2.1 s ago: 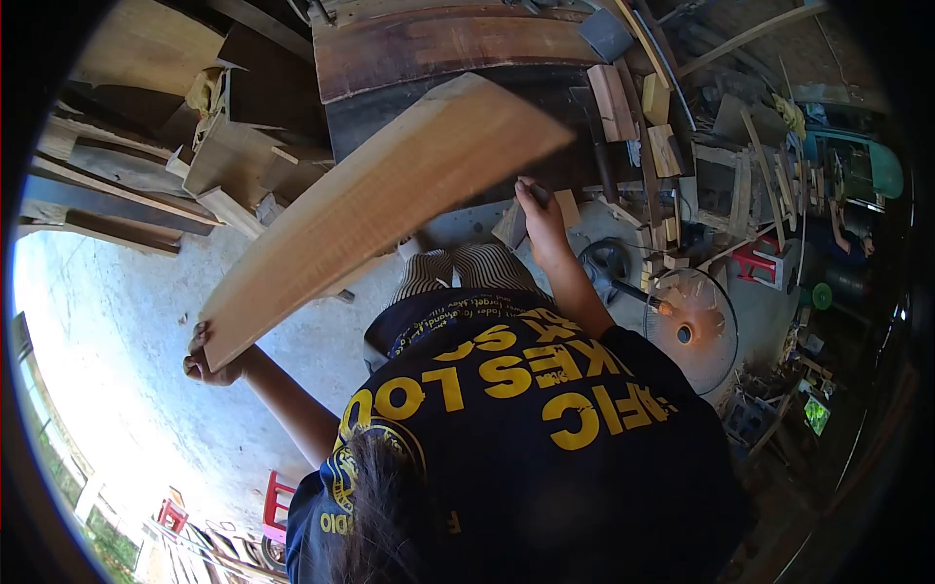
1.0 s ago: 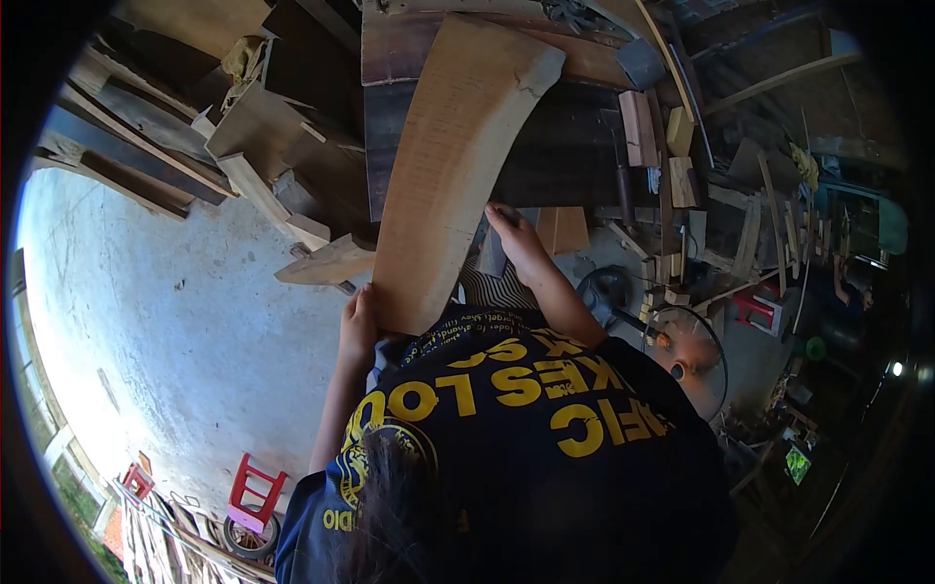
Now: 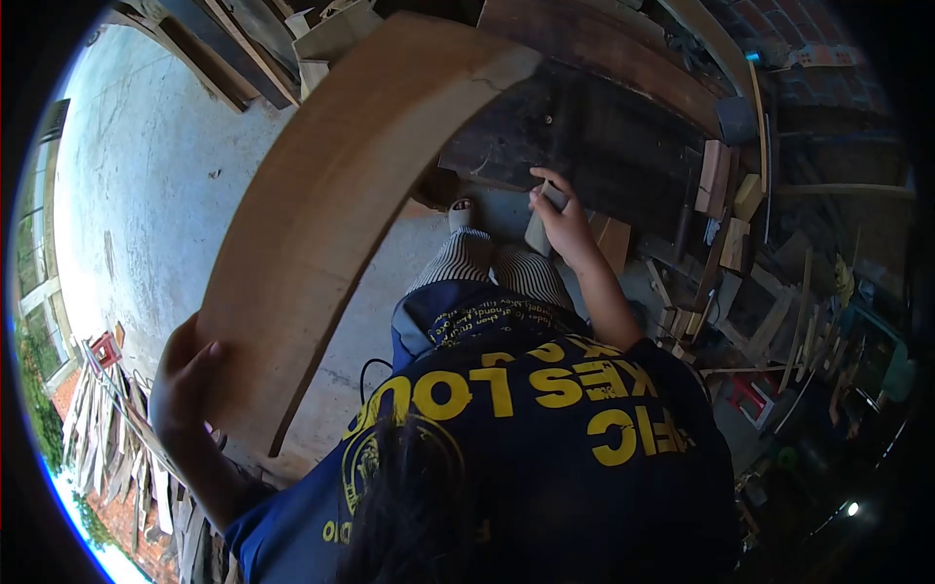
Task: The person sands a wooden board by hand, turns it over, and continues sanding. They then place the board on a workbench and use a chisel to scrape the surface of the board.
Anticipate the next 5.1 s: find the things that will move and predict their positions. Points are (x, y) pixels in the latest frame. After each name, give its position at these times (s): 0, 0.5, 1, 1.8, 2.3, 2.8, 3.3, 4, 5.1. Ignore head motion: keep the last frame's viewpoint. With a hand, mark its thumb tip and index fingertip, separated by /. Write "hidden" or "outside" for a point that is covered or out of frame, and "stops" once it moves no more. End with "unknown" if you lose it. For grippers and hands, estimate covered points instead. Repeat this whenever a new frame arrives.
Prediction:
wide light wooden board: (321, 197) (285, 251) (338, 134) (408, 127) (408, 134) (385, 123) stops
long narrow pale plank: (336, 32) (336, 32) (336, 32) (336, 32) (336, 32) (269, 11) (278, 15) (291, 20) (202, 283)
folded dark sandpaper: (544, 220) (513, 83) (520, 81) (520, 77) (516, 77) (516, 77) hidden hidden hidden
left hand: (222, 343)/(222, 310) (226, 382)/(236, 375) (310, 185)/(328, 205) (402, 143)/(415, 151) (386, 137)/(393, 139) (330, 75)/(325, 67) (338, 38)/(308, 26) (326, 65)/(300, 82) (169, 461)/(143, 455)
right hand: (528, 198)/(525, 178) (506, 86)/(501, 59) stops

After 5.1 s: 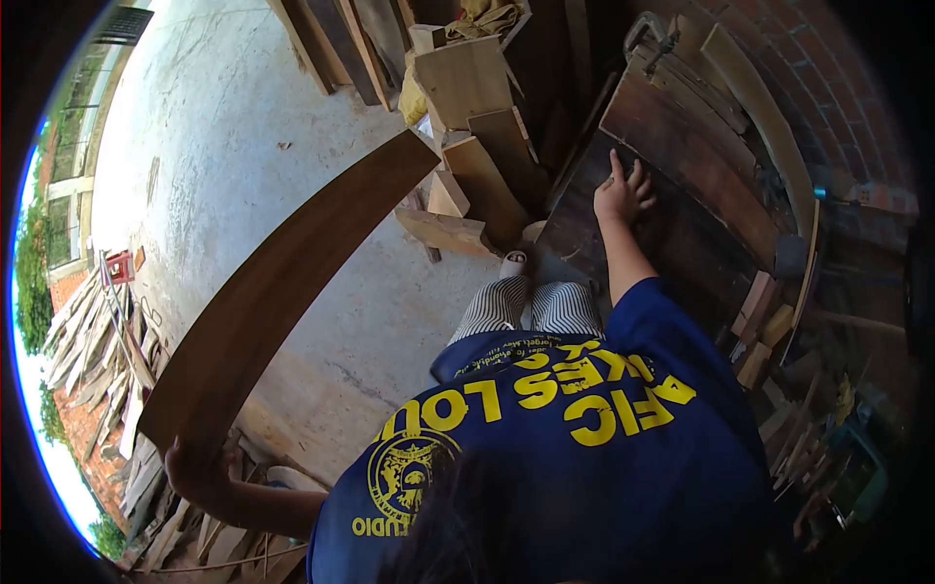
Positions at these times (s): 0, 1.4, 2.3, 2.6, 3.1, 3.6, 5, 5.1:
long narrow pale plank: (270, 277) (629, 203) (637, 249) (632, 247) (622, 246) (634, 250) stops
folded dark sandpaper: hidden (661, 374) hidden hidden hidden hidden (715, 305) (716, 305)
left hand: (207, 453)/(179, 441) (457, 149)/(455, 155) (469, 214)/(450, 228) (469, 215)/(449, 231) (463, 212)/(442, 222) (531, 222)/(490, 181) (595, 258)/(586, 197) (590, 268)/(598, 207)
right hand: (611, 178)/(613, 152) (660, 368)/(678, 364) (716, 298)/(728, 270) (700, 289)/(709, 263) (650, 292)/(657, 261) (695, 305)/(706, 276) (698, 305)/(729, 291) (698, 305)/(729, 290)

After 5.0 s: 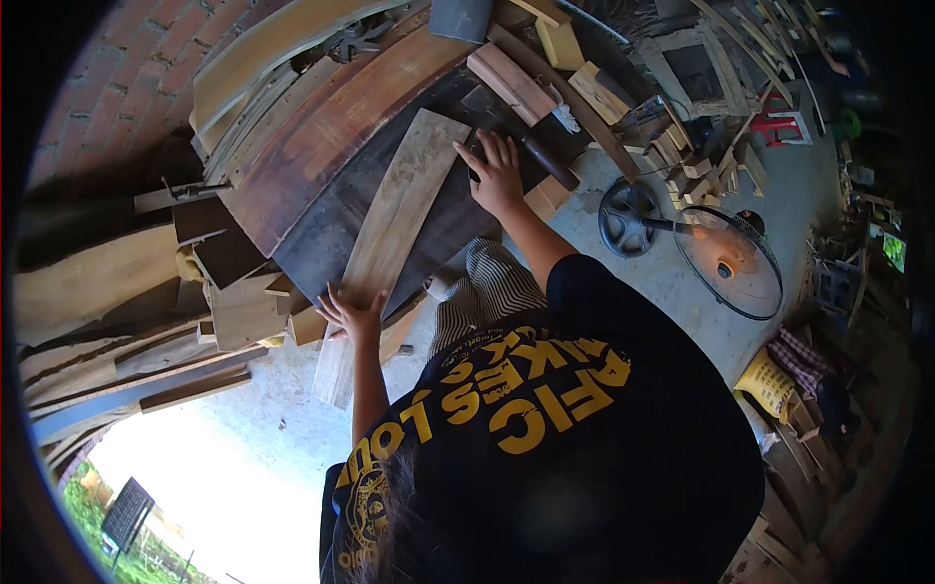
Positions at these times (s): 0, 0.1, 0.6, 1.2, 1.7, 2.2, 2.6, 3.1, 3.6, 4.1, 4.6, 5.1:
folded dark sandpaper: (475, 158) (475, 155) (477, 161) (540, 138) (594, 122) (666, 92) (641, 86) (605, 84) (630, 72) (587, 13) outside outside
pinkish wooden block: (510, 83) (510, 83) (510, 83) (508, 79) (552, 83) (637, 58) (607, 58) stops
short tan block with dark streak: (600, 92) (600, 92) (600, 92) (600, 92) (600, 92) (600, 92) (600, 92) (594, 87) (615, 78) (568, 10) outside outside
left hand: (384, 290)/(326, 286) (392, 299)/(333, 282) stops
right hand: (474, 175)/(454, 142) (474, 175)/(455, 141) (474, 177)/(458, 148) (523, 116)/(554, 94) (566, 123)/(593, 103) (648, 87)/(670, 77) (621, 85)/(639, 72) (598, 111)/(620, 84) (618, 91)/(640, 75) (570, 31)/(595, 19) outside outside

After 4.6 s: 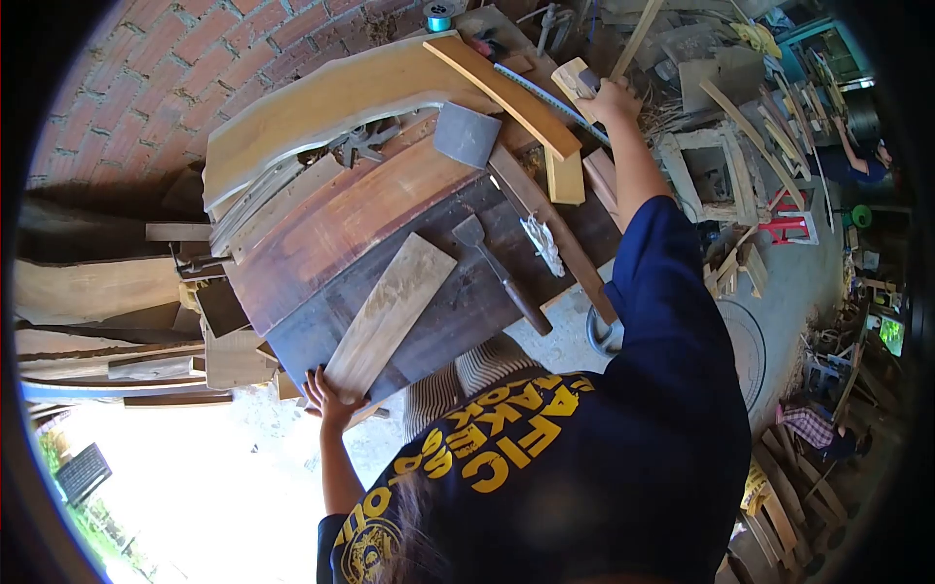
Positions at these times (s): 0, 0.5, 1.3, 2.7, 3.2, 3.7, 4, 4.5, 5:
long narrow pale plank: (373, 336) (376, 332) (374, 330) (374, 281) (369, 281) (369, 281) (369, 281) (369, 281) (387, 278)
folded dark sandpaper: (589, 80) (574, 76) hidden hidden hidden (592, 270) (594, 224) stops
wide-bladed chisel: (503, 276) (503, 276) (508, 277) (541, 334) (470, 335) (372, 349) (375, 360) (443, 323) (496, 297)
left hand: (368, 404)/(316, 368) (365, 406)/(316, 369) (364, 401)/(315, 366) (368, 325)/(345, 275) (451, 335)/(460, 327) (365, 336)/(372, 342) (374, 354)/(381, 360) (435, 313)/(452, 313) (364, 247)/(342, 239)
right hand: (577, 104)/(603, 88) (568, 92)/(590, 69) (521, 330)/(540, 306) (552, 389)/(566, 373) (492, 394)/(507, 368) (609, 264)/(609, 254) (630, 226)/(616, 226) (466, 363)/(483, 327) (505, 331)/(512, 302)

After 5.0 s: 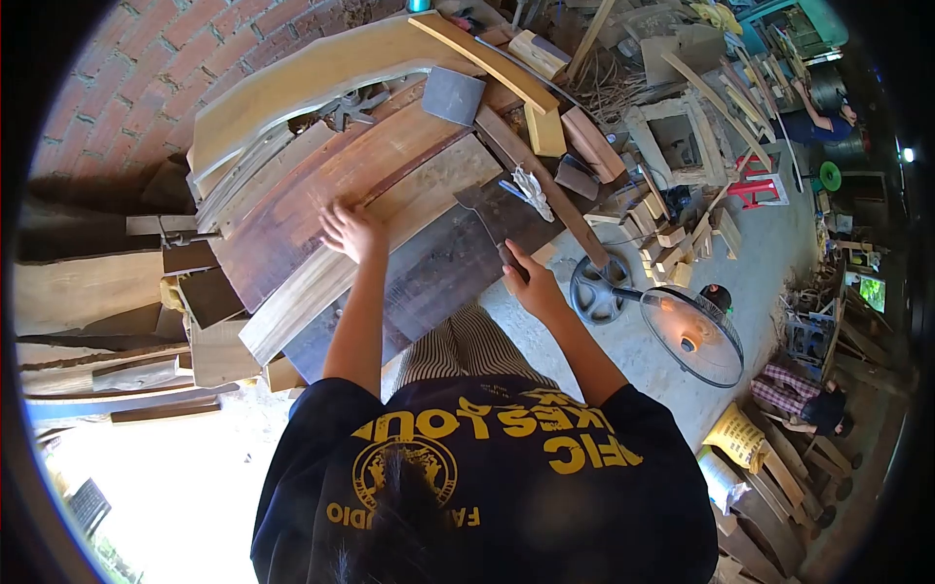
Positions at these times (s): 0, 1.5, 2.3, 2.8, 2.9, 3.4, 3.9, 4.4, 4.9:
long narrow pale plank: (383, 234) (395, 210) stops
wide-bladed chisel: (494, 238) (501, 215) (495, 204) (493, 201) (497, 202) (502, 213) (519, 212) (526, 228) (513, 222)
right hand: (507, 268)/(510, 240) (517, 243)/(514, 216) (515, 240)/(512, 213) (509, 234)/(507, 207) (512, 234)/(510, 206) (516, 246)/(516, 218) (536, 245)/(537, 217) (539, 260)/(543, 236) (527, 257)/(528, 233)

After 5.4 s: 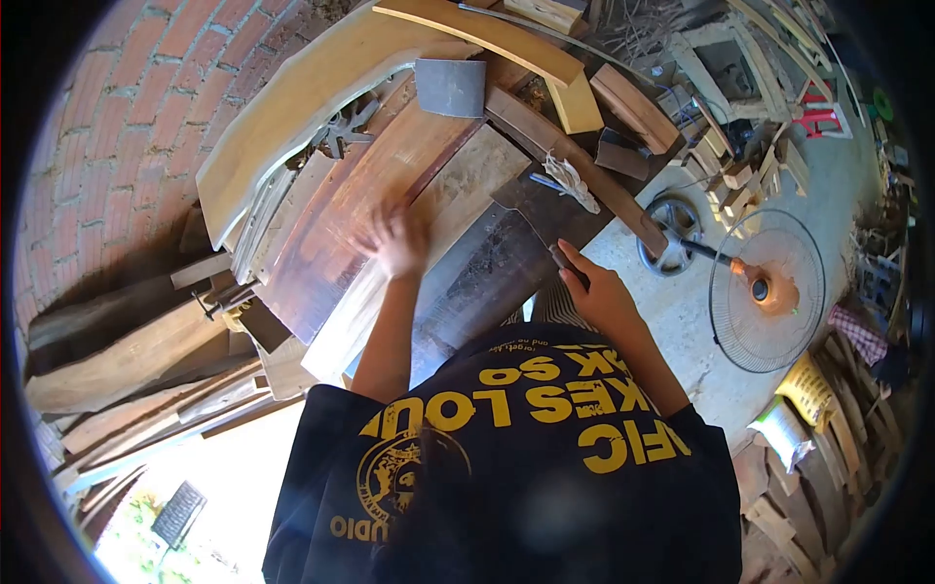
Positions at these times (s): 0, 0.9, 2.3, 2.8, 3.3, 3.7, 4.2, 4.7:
wide-bladed chisel: (544, 238) (577, 260) (559, 272) (525, 247) (517, 237) (510, 236) stops
left hand: (419, 222)/(402, 196) (528, 235)/(534, 201) (459, 243)/(419, 201) (393, 231)/(353, 225) (393, 232)/(354, 224) unknown
right hand: (565, 276)/(564, 244) (594, 312)/(600, 279) (577, 315)/(582, 281) (543, 280)/(543, 246) (535, 273)/(536, 240) (527, 276)/(530, 244) (522, 282)/(524, 250) (527, 285)/(530, 253)

